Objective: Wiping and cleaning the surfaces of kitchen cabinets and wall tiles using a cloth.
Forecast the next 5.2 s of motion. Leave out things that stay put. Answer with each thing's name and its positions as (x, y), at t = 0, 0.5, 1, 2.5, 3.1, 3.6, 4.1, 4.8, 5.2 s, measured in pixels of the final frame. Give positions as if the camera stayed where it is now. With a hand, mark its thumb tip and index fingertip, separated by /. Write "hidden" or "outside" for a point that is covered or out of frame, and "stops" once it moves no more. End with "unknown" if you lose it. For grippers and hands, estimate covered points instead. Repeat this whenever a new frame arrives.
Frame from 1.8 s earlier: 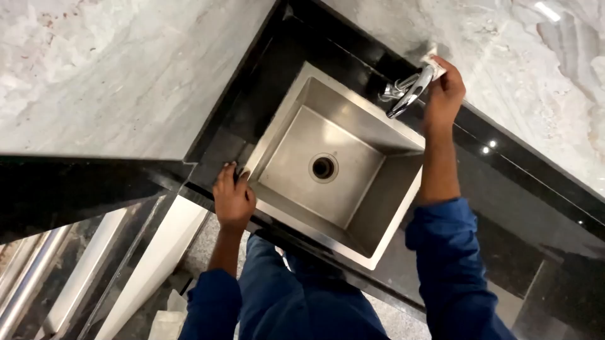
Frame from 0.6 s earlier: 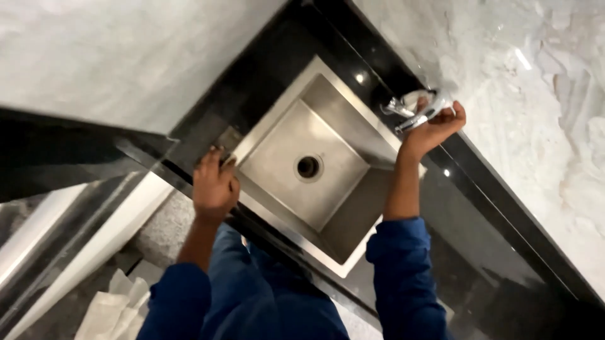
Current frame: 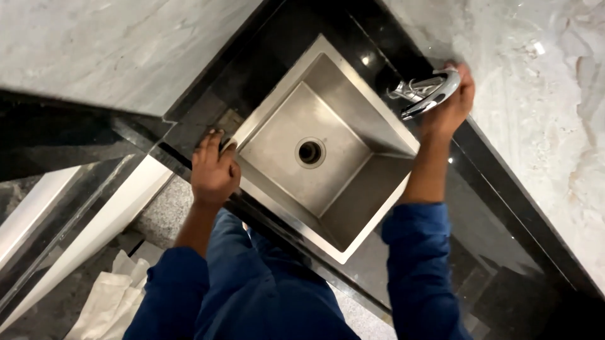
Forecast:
small crumpled white cloth: (430, 86) (425, 88) (434, 89) (423, 109) (421, 106) (421, 107) (425, 98) (387, 218) (346, 248)
left hand: (231, 163)/(233, 145) (232, 163)/(233, 145) (285, 161)/(288, 136) (398, 102)/(405, 86) (401, 93)/(405, 83) (400, 87)/(407, 83) (258, 148)/(267, 130) (233, 167)/(223, 141) (259, 192)/(270, 182)
right hand: (458, 74)/(459, 68) (452, 76)/(447, 71) (455, 87)/(454, 72) (430, 105)/(446, 102) (428, 99)/(442, 95) (427, 101)/(439, 98) (427, 96)/(438, 93) (393, 215)/(396, 210) (347, 258)/(352, 240)

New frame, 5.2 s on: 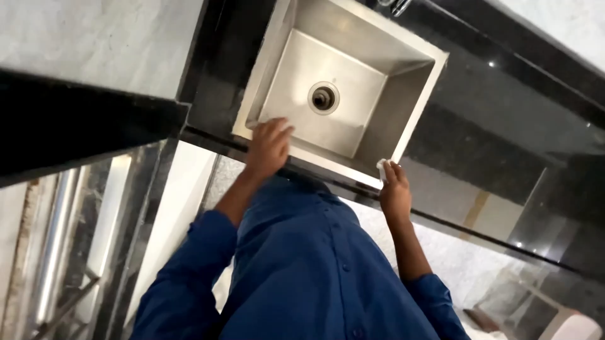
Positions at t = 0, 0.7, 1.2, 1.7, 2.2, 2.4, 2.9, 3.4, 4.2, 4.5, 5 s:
small crumpled white cloth: (383, 170) (393, 174) (361, 176) (408, 170) (333, 164) (355, 169) (305, 158) (316, 152) (302, 147) stops
left hand: (284, 140)/(289, 127) (311, 162)/(318, 147) (309, 158)/(318, 143) (308, 156)/(319, 139) (306, 156)/(310, 149) (301, 158)/(310, 139) (300, 170)/(306, 141) (298, 158)/(303, 136) (301, 156)/(298, 143) (297, 153)/(296, 145) (296, 146)/(299, 142)
right hand: (387, 179)/(386, 161) (396, 182)/(394, 173) (360, 180)/(371, 172) (417, 175)/(439, 172) (336, 173)/(336, 162) (356, 177)/(354, 167) (310, 162)/(310, 154) (320, 158)/(320, 150) (305, 155)/(305, 150) (318, 162)/(319, 158) (310, 157)/(310, 142)

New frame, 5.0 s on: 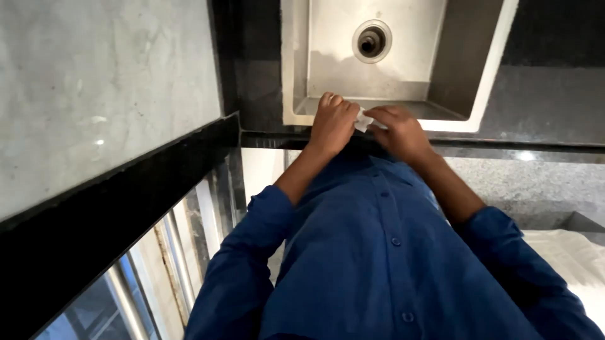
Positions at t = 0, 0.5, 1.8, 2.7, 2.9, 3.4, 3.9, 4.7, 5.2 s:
small crumpled white cloth: (363, 120) (304, 113) (337, 104) (364, 118) (360, 114) (368, 110) (383, 104) (405, 109) (416, 107)
left hand: (353, 119)/(354, 115) (294, 113)/(296, 107) (328, 96)/(331, 77) (337, 124)/(338, 111) (336, 124)/(338, 109) (348, 126)/(345, 102) (369, 127)/(355, 103) (381, 120)/(368, 101) (386, 119)/(372, 102)
right hand: (370, 129)/(366, 113) (425, 130)/(424, 122) (342, 112)/(345, 103) (373, 122)/(365, 114) (370, 117)/(362, 110) (374, 109)/(364, 101) (380, 112)/(380, 91) (408, 112)/(397, 105) (418, 114)/(412, 104)

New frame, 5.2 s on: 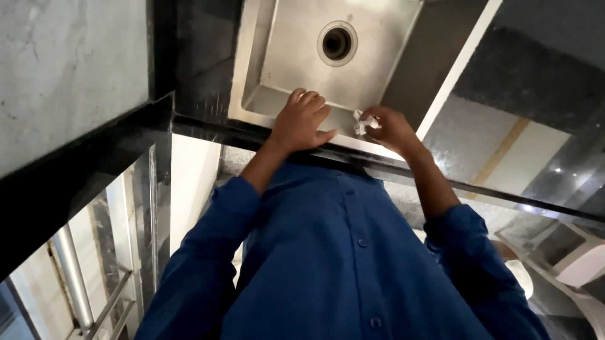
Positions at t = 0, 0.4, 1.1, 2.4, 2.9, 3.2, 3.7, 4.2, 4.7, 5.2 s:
small crumpled white cloth: (364, 123) (353, 122) (368, 127) (410, 113) (428, 98) (387, 131) (304, 111) (247, 91) (244, 86) (254, 59)
left hand: (335, 130)/(325, 109) (339, 126)/(326, 105) (333, 116)/(326, 109) (338, 116)/(331, 107) (334, 116)/(328, 107) (338, 124)/(338, 102) (245, 111)/(246, 84) (231, 85)/(240, 64) stops
right hand: (365, 130)/(361, 118) (355, 123)/(353, 112) (369, 131)/(367, 119) (414, 119)/(411, 108) (431, 109)/(435, 94) (397, 136)/(392, 122) (315, 119)/(310, 101) (249, 98)/(250, 82) (250, 109)/(236, 90) (258, 78)/(257, 62)

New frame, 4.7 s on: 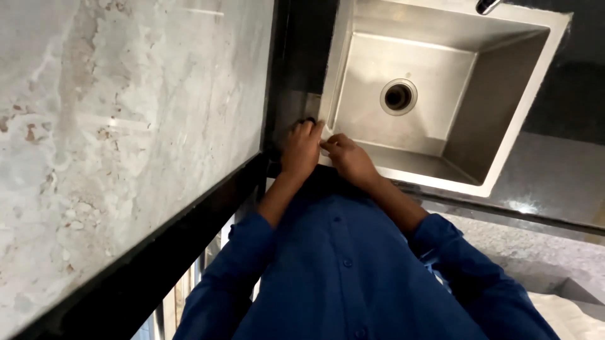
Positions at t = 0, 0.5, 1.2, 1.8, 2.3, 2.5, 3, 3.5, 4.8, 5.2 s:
small crumpled white cloth: (326, 138) (333, 117) (337, 123) (334, 121) (336, 118) (335, 121) (337, 109) (333, 113) (340, 93) (342, 90)
left hand: (318, 138)/(322, 121) (316, 138)/(321, 122) (318, 137)/(323, 117) (320, 131)/(321, 121) (317, 133)/(326, 115) (322, 129)/(327, 118) (322, 122)/(328, 105) (322, 117)/(329, 94) stops
right hand: (331, 156)/(321, 142) (337, 130)/(336, 119) (335, 130)/(342, 120) (336, 123)/(339, 118) (337, 118)/(337, 110) (336, 120)/(337, 112) (334, 112)/(338, 101) (330, 117)/(333, 107) (334, 99)/(342, 86) (338, 96)/(346, 81)

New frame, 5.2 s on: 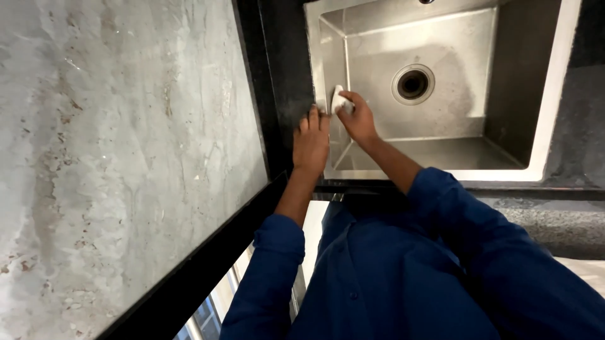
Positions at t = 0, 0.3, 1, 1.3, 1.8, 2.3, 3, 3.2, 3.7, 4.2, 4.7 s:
small crumpled white cloth: (340, 101) (337, 106) (345, 116) (353, 118) (362, 112) (359, 115) (372, 111) (372, 107) (353, 104) (352, 91) (349, 87)
left hand: (322, 133)/(324, 114) (323, 132)/(324, 114) (325, 222)/(328, 211) (342, 282)/(340, 279) (358, 282)/(355, 283) (348, 251)/(348, 244) (397, 249)/(386, 203) (370, 152)/(357, 120) (335, 120)/(340, 98) (337, 109)/(338, 95) (330, 111)/(334, 93)
right hand: (338, 107)/(343, 91) (332, 116)/(337, 97) (340, 124)/(340, 105) (352, 123)/(350, 105) (362, 117)/(361, 99) (357, 118)/(356, 102) (371, 116)/(370, 105) (368, 114)/(366, 97) (348, 109)/(350, 95) (348, 92)/(352, 86) (348, 86)/(355, 84)

